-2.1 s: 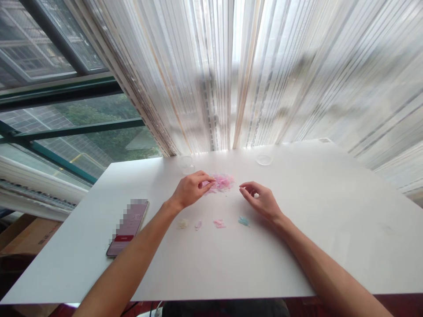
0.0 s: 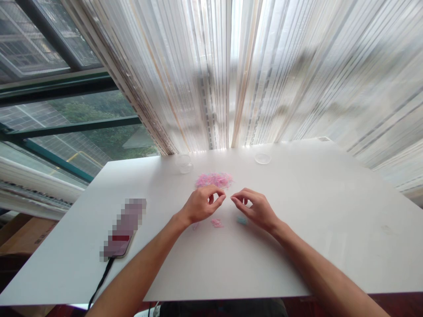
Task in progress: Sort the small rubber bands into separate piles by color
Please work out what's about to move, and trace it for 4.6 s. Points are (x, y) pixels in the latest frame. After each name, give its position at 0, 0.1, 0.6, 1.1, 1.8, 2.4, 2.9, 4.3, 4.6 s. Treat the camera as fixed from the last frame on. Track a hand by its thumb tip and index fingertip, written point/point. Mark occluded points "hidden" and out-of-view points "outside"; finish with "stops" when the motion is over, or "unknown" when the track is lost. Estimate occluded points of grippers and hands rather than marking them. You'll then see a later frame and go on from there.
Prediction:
pale yellow rubber band: (228, 197) (228, 197) (228, 205) (226, 207) (223, 208) (178, 218) (178, 222) hidden hidden
left hand: (224, 197)/(224, 199) (223, 198)/(224, 200) (225, 209)/(226, 203) (222, 209)/(225, 209) (220, 209)/(218, 211) (178, 217)/(178, 220) (176, 221)/(176, 225) (218, 196)/(219, 199) (222, 201)/(223, 203)
right hand: (233, 199)/(232, 203) (233, 200)/(231, 203) (232, 204)/(231, 208) (231, 209)/(229, 211) (231, 210)/(229, 212) (235, 203)/(233, 207) (235, 203)/(234, 208) (239, 197)/(237, 201) (236, 202)/(233, 201)

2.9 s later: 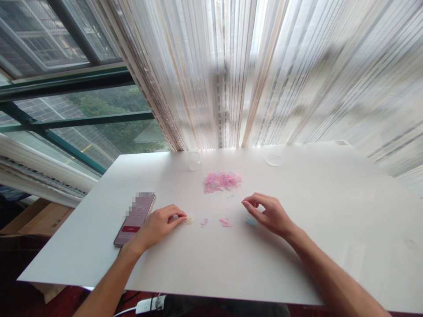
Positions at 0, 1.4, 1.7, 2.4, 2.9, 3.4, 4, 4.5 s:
light blue rubber band: (231, 196) (231, 195) (236, 199) (234, 211) (237, 212) stops
left hand: (185, 217)/(185, 220) (228, 195)/(228, 198) (233, 200)/(233, 202) (229, 212)/(230, 214) (235, 211)/(236, 211) (235, 214)/(236, 211) stops
right hand: (246, 204)/(244, 208) (250, 197)/(248, 202) (247, 202)/(244, 201) (241, 214)/(239, 215) (240, 217)/(240, 218) (243, 211)/(242, 214) (242, 215)/(241, 216) (241, 218)/(240, 219)

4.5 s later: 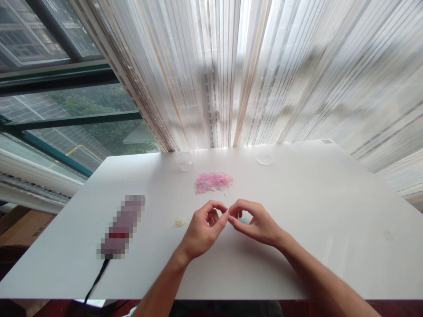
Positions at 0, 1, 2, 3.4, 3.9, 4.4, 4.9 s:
light blue rubber band: (228, 213) (234, 219) (243, 217) hidden hidden hidden hidden
left hand: (228, 214)/(226, 213) (232, 220)/(232, 218) (240, 213)/(240, 211) (209, 183)/(208, 181) stops
right hand: (231, 218)/(229, 220) (240, 204)/(238, 208) (246, 193)/(244, 198) stops

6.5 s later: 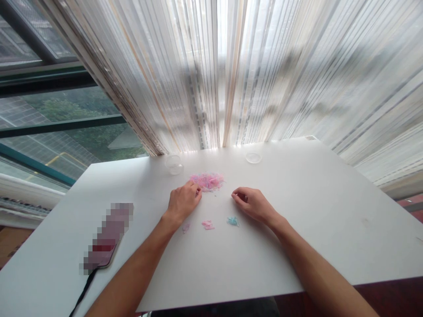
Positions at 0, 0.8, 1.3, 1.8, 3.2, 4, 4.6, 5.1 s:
light purple rubber band: hidden hidden hidden hidden (203, 186) (202, 184) (224, 197) (224, 197)
left hand: (198, 191)/(198, 193) (195, 181)/(193, 182) (198, 185)/(197, 183) (208, 191)/(209, 188) (200, 188)/(200, 187) (201, 186)/(200, 185) (222, 200)/(223, 197) (221, 199)/(222, 199)

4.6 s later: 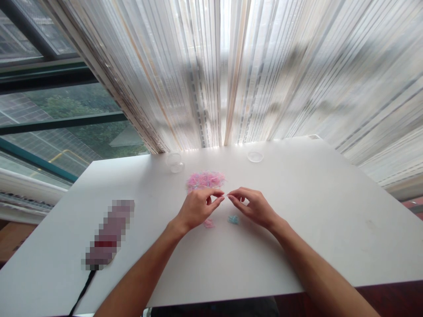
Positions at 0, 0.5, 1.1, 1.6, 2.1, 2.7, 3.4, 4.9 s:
light purple rubber band: (225, 195) (225, 196) (225, 197) (218, 195) (185, 214) (179, 219) (184, 226) (186, 228)
left hand: (223, 199)/(224, 196) (222, 198)/(223, 198) (221, 198)/(222, 200) (215, 196)/(217, 198) (180, 213)/(183, 214) (175, 217)/(179, 220) (179, 230)/(183, 226) (183, 232)/(185, 231)

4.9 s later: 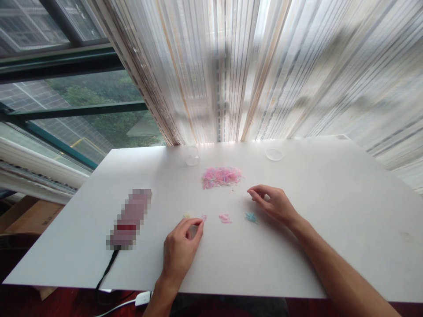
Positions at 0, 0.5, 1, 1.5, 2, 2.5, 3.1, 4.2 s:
left hand: (201, 224)/(202, 223) (200, 226)/(199, 223) (203, 222)/(201, 218) (203, 221)/(201, 218) (201, 195)/(201, 195) (227, 177)/(227, 172) (229, 172)/(229, 173) (225, 174)/(226, 172)

